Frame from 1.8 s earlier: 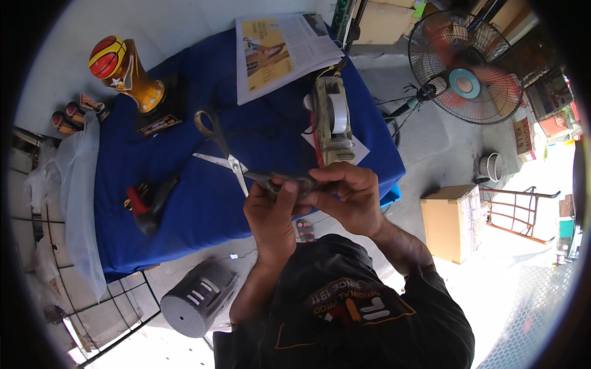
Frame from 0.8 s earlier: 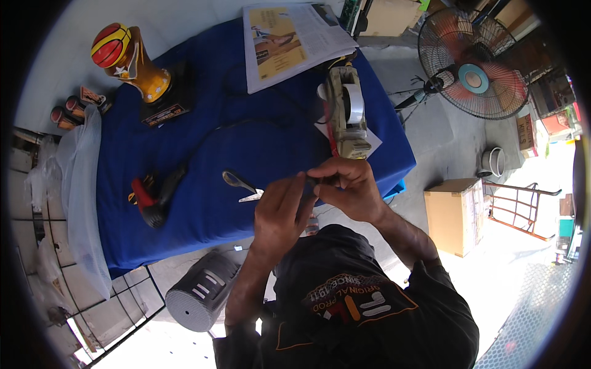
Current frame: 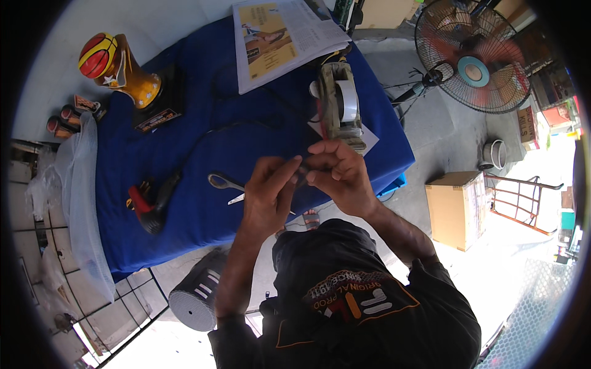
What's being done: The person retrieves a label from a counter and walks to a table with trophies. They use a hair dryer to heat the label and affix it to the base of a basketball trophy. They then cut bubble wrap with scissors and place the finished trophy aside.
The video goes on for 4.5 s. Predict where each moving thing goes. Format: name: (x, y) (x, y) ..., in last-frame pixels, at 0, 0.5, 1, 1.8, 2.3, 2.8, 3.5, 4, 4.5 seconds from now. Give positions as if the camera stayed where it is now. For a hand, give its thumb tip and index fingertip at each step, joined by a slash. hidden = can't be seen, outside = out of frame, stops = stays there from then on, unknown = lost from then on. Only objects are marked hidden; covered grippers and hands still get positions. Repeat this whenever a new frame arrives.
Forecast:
gray-handled scissors: (242, 193) (237, 189) (233, 187) (220, 197) (217, 205) (224, 177) (234, 173) stops
left hand: (289, 176)/(299, 158) (299, 183)/(298, 161) (301, 186)/(298, 165) (268, 203)/(286, 167) (268, 210)/(285, 182) (265, 184)/(269, 171) (274, 194)/(276, 174) (276, 181)/(276, 174) (275, 180)/(276, 171)
right hand: (309, 176)/(309, 150) (305, 181)/(303, 159) (303, 183)/(300, 162) (302, 189)/(304, 183) (304, 201)/(307, 196) (290, 178)/(294, 179) (295, 176)/(294, 174) (298, 177)/(295, 173) (303, 175)/(300, 173)

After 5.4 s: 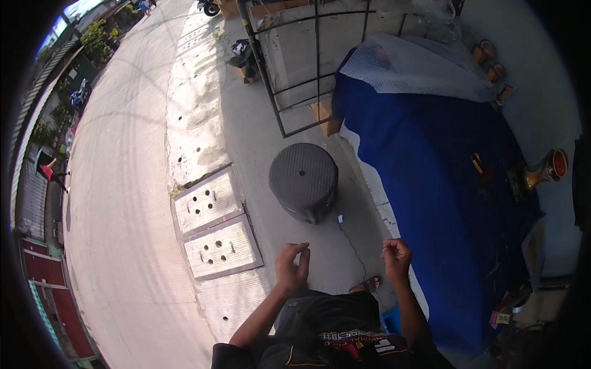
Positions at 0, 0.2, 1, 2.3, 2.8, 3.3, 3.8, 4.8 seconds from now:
left hand: (308, 252)/(307, 245) (252, 243)/(247, 237) (241, 187)/(243, 187) outside outside unknown
right hand: (385, 250)/(384, 247) (323, 232)/(320, 230) (330, 235)/(333, 233) outside outside outside outside (538, 320)/(538, 319)

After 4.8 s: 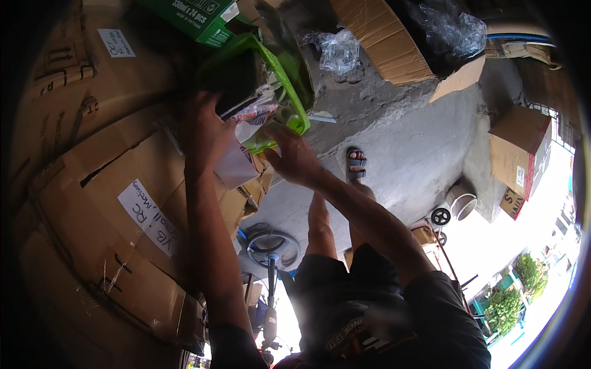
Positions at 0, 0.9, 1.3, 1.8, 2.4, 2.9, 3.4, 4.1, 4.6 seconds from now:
roll of white tape: hidden hidden hidden hidden (327, 174) (330, 226) (326, 222) (329, 221) (325, 225)
dark tumbler with lid: hidden hidden hidden hidden hidden (317, 35) (315, 44) (332, 105) (287, 150)
left hand: (230, 119)/(221, 91) (231, 127)/(219, 100) (231, 125)/(222, 101) (234, 130)/(224, 101) (322, 175)/(318, 163) (321, 213)/(320, 210) (319, 210)/(318, 208) (317, 218)/(317, 217) (315, 224)/(313, 223)
right hand: (271, 146)/(269, 132) (271, 79)/(268, 80) (266, 78)/(266, 83) (277, 105)/(278, 112) (336, 126)/(326, 131) (313, 49)/(336, 34) (314, 41)/(319, 32) (349, 110)/(352, 107) (290, 149)/(291, 143)

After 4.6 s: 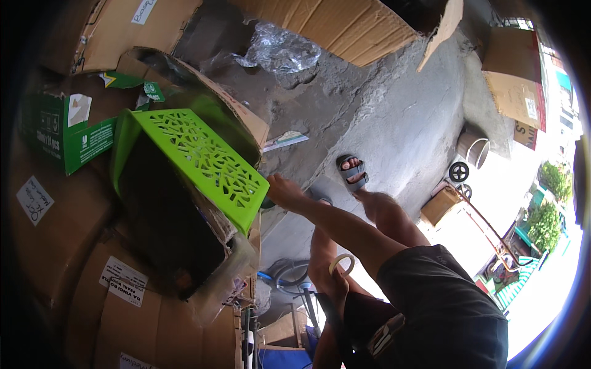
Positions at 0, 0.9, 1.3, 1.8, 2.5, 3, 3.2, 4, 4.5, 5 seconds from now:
roll of white tape: (342, 266) (348, 286) (433, 336) (431, 352) (419, 364) (404, 363) (400, 351) (370, 360) (344, 368) outside
left hand: (331, 270)/(329, 266) (343, 289)/(340, 282) (417, 350)/(431, 339) (427, 355)/(429, 353) (419, 364)/(422, 364) (409, 358)/(409, 361) (403, 346)/(403, 348) (372, 358)/(372, 359) (345, 368)/(344, 368) outside
right hand: (271, 193)/(269, 185) (377, 270)/(364, 268) (433, 337)/(427, 340) (431, 354)/(433, 349) (417, 366)/(418, 366) (405, 364)/(406, 363) (399, 353)/(400, 352) (370, 362)/(371, 361) outside/(344, 368) outside

